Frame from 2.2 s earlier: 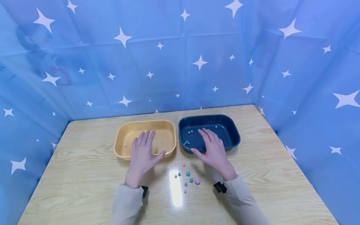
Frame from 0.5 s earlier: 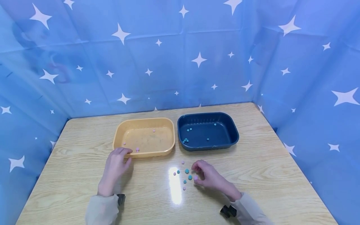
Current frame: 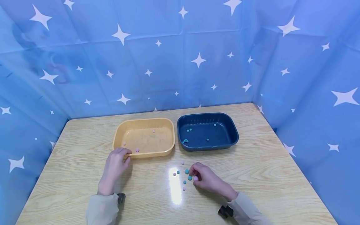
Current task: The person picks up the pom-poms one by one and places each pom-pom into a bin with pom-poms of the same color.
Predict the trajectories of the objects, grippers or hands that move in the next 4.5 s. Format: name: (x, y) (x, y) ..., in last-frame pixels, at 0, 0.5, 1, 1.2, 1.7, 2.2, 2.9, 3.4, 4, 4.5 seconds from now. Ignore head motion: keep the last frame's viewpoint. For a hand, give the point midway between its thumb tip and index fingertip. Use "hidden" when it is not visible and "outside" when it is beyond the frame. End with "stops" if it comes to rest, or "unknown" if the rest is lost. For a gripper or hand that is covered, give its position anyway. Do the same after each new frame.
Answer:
large pink pom-pom: (196, 179) (196, 178) (193, 170) (192, 167) (184, 158) (176, 149) (166, 141) (157, 137) (152, 132) (148, 128)
right hand: (197, 179) (198, 178) (195, 172) (193, 168) (186, 158) (178, 149) (168, 140) (159, 136) (154, 130) (150, 127)

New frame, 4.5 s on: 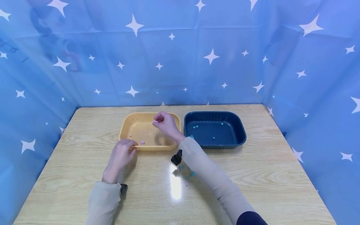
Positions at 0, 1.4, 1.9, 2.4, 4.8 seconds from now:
right hand: (158, 121) (163, 126) (168, 134) (174, 144) (179, 167)

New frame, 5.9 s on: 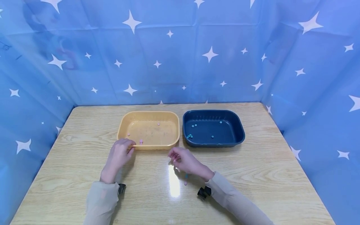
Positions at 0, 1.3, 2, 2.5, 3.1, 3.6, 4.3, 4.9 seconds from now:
small pink pom-pom: (173, 161) (164, 136) (158, 127) (158, 122) (157, 118) (155, 138) hidden hidden
right hand: (176, 160) (165, 135) (161, 126) (161, 121) (160, 116) (162, 117) (165, 121) (170, 132)

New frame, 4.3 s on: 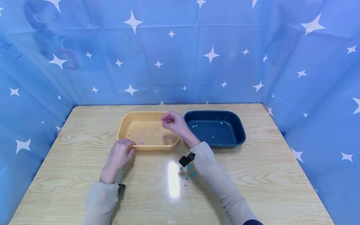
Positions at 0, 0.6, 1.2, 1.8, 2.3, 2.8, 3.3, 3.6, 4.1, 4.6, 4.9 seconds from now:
small pink pom-pom: (186, 184) (186, 184) (186, 184) (186, 184) (185, 185) (185, 185) (185, 185) (184, 185) (183, 184) (182, 168) (181, 155)
right hand: (166, 122) (171, 133) (177, 149) (184, 169) (187, 180) (187, 184) (186, 186) (186, 186) (184, 185) (183, 167) (183, 154)

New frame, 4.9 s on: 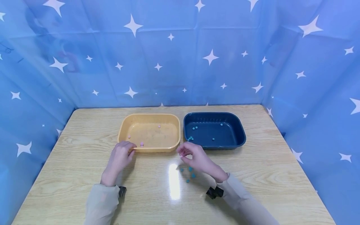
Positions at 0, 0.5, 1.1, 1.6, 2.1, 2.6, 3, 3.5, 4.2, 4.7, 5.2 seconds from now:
small pink pom-pom: (181, 157) (175, 144) (167, 134) (162, 129) (159, 127) (157, 124) (156, 123) (149, 125) stops
right hand: (183, 156) (177, 143) (170, 133) (165, 128) (162, 126) (160, 123) (160, 121) (161, 120) (167, 124) (173, 132) (179, 140)

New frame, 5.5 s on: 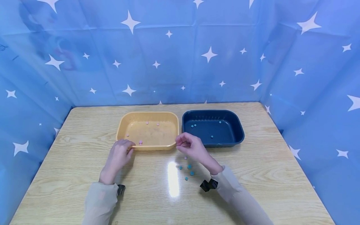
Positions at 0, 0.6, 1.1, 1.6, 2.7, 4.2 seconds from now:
small pink pom-pom: (185, 158) (185, 158) hidden hidden (183, 157) (168, 136)
right hand: (181, 145) (187, 153) (187, 157) (187, 157) (186, 158) (170, 136)

